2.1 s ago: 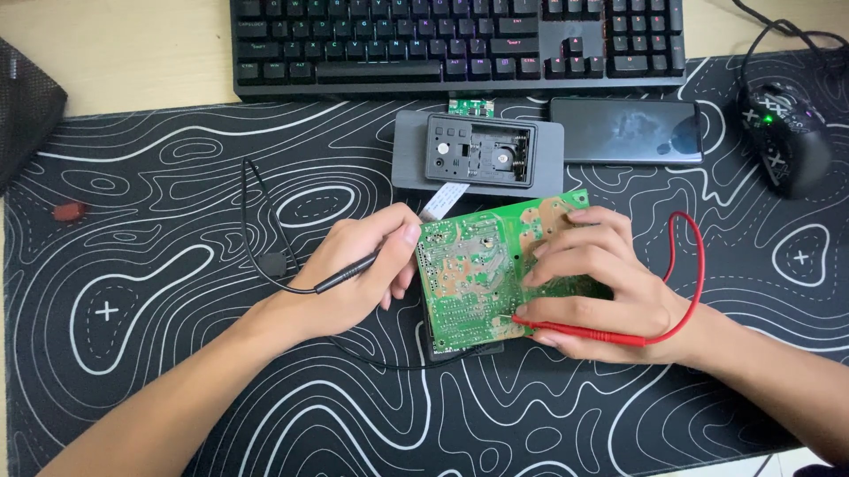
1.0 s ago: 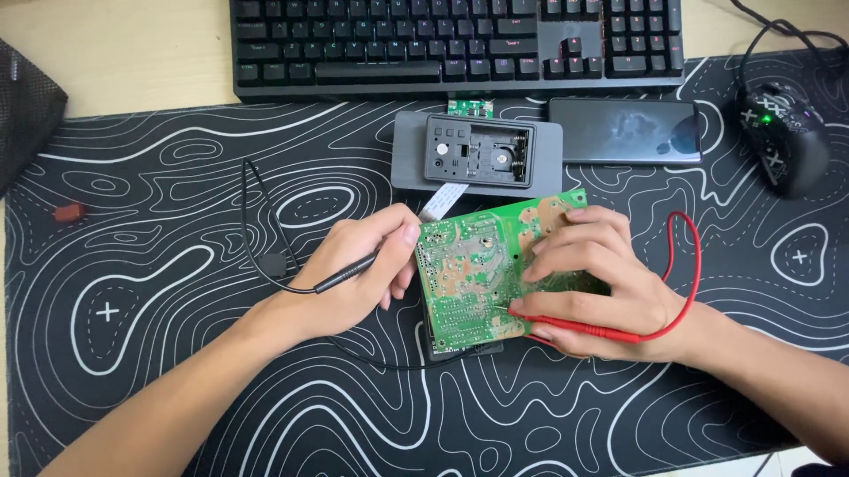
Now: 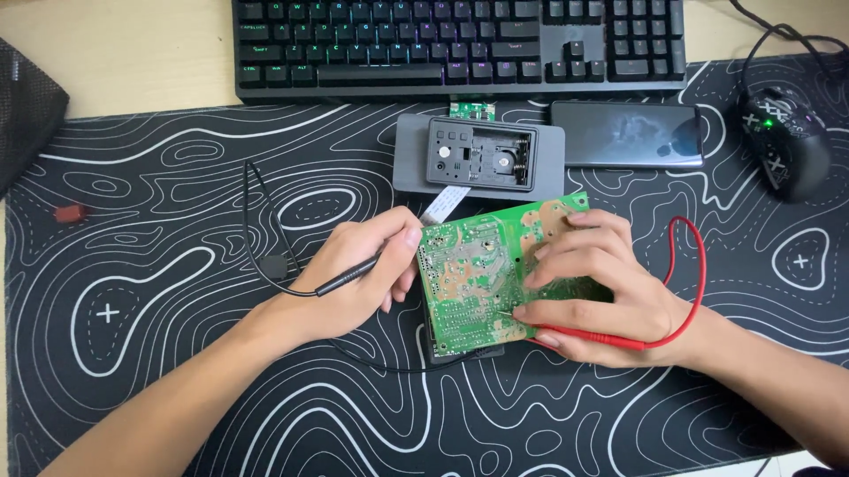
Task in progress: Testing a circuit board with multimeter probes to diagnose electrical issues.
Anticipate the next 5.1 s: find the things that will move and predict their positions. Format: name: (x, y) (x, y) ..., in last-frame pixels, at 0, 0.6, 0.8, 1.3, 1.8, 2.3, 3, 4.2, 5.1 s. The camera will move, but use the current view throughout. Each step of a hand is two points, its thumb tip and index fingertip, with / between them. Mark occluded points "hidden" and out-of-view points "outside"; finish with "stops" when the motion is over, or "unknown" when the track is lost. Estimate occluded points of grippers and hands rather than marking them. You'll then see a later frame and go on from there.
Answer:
red multimeter probe: (586, 335) (595, 338) (589, 337) (589, 336) (590, 328) (590, 324) (591, 315) (586, 329) (588, 336)
right hand: (540, 332)/(517, 313) (547, 335)/(524, 322) (542, 336)/(518, 321) (541, 332)/(518, 317) (544, 327)/(525, 306) (545, 325)/(539, 302) (547, 310)/(538, 293) (554, 329)/(523, 310) (552, 335)/(523, 320)

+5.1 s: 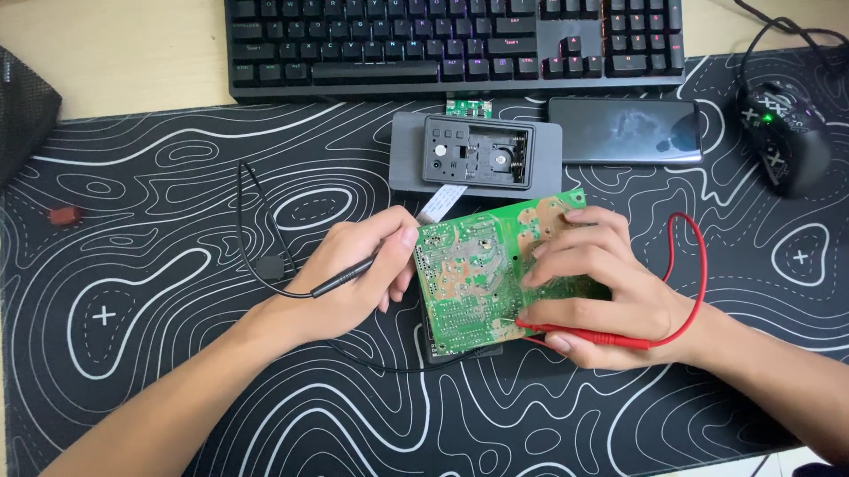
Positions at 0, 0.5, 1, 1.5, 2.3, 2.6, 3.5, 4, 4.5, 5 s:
red multimeter probe: (586, 335) (586, 325) (571, 316) (560, 315) (566, 304) (569, 303) (567, 301) (581, 292) (594, 257) (592, 268)
black multimeter probe: (358, 268) (359, 268) (358, 268) (359, 269) (373, 157) (373, 157) (373, 157) (373, 157) (367, 187) (363, 220)
left hand: (411, 234)/(410, 268) (413, 233)/(409, 268) (412, 233)/(411, 268) (411, 232)/(408, 268) (458, 397)/(463, 387) unknown
right hand: (551, 334)/(522, 319) (550, 327)/(525, 307) (536, 316)/(508, 294) (529, 311)/(499, 287) (536, 306)/(505, 275) (539, 303)/(508, 274) (540, 303)/(511, 275) (551, 291)/(526, 266) (561, 261)/(562, 245) (556, 275)/(559, 263)

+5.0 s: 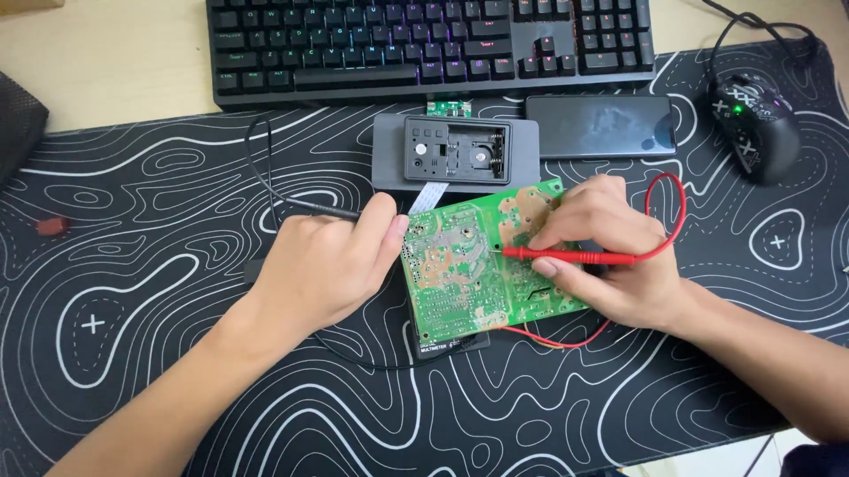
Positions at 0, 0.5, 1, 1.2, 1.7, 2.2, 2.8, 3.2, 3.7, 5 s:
red multimeter probe: (570, 256) (558, 266) (556, 268) (556, 268) (558, 262) (558, 260) (559, 265) (557, 264) (550, 273) (561, 275)
black multimeter probe: (344, 215) (341, 226) (341, 231) (341, 231) (354, 214) (359, 183) (345, 215) stops
left hand: (394, 221)/(375, 233) (398, 225)/(383, 239) (398, 227)/(384, 244) (400, 228)/(387, 243) (397, 219)/(370, 173) (363, 181)/(318, 168) (377, 210)/(395, 248) (381, 211)/(405, 242) (387, 209)/(396, 247) (388, 205)/(402, 241)
right hand: (536, 264)/(539, 252) (522, 274)/(522, 258) (524, 273)/(516, 251) (523, 271)/(518, 250) (527, 267)/(520, 242) (525, 265)/(520, 245) (524, 267)/(517, 247) (525, 267)/(518, 247) (526, 279)/(511, 254) (544, 278)/(523, 263)

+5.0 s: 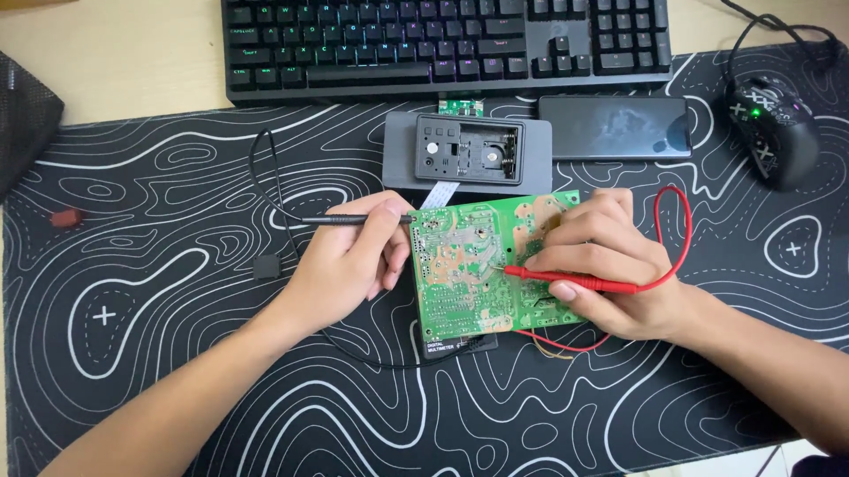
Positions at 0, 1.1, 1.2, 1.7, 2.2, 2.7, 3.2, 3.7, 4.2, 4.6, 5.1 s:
red multimeter probe: (572, 280) (586, 262) (585, 264) (576, 275) (575, 289) (579, 282) (577, 282) (571, 278) (584, 273) (583, 280) (565, 281)
right hand: (554, 282)/(533, 266) (566, 262)/(552, 249) (568, 263)/(551, 251) (557, 278)/(538, 260) (556, 292)/(538, 279) (558, 284)/(541, 272) (553, 285)/(537, 269) (551, 282)/(531, 264) (565, 272)/(551, 256) (561, 283)/(543, 264) (548, 285)/(523, 266)

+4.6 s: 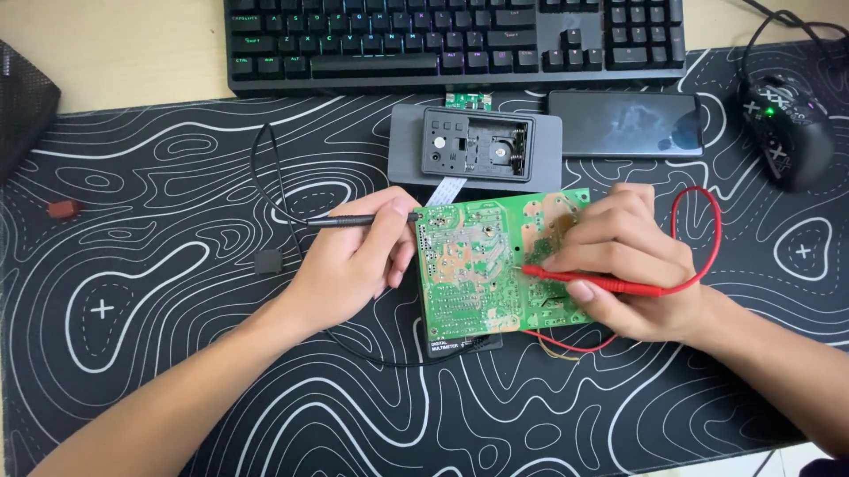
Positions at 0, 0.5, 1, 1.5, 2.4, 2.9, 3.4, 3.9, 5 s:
red multimeter probe: (593, 281) (574, 282) (568, 280) (570, 279) (584, 272) (590, 273) (593, 274) (593, 281) (604, 280)
right hand: (570, 283)/(551, 264) (557, 285)/(532, 266) (552, 287)/(526, 265) (556, 284)/(530, 260) (566, 274)/(543, 247) (575, 278)/(550, 251) (571, 274)/(554, 252) (564, 276)/(527, 252) (574, 277)/(534, 253)

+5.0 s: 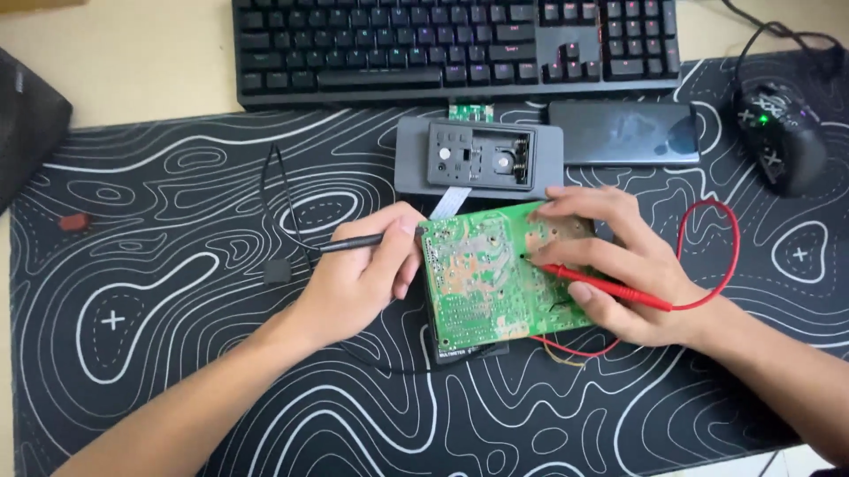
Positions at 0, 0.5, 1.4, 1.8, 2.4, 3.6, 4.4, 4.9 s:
red multimeter probe: (606, 288) (601, 283) (615, 279) (602, 283) (614, 297) (626, 293) (623, 290) (618, 287)
right hand: (577, 284)/(537, 261) (573, 280)/(534, 263) (585, 272)/(546, 255) (572, 277)/(535, 259) (584, 294)/(543, 278) (594, 287)/(556, 277) (591, 284)/(554, 267) (586, 284)/(550, 261)

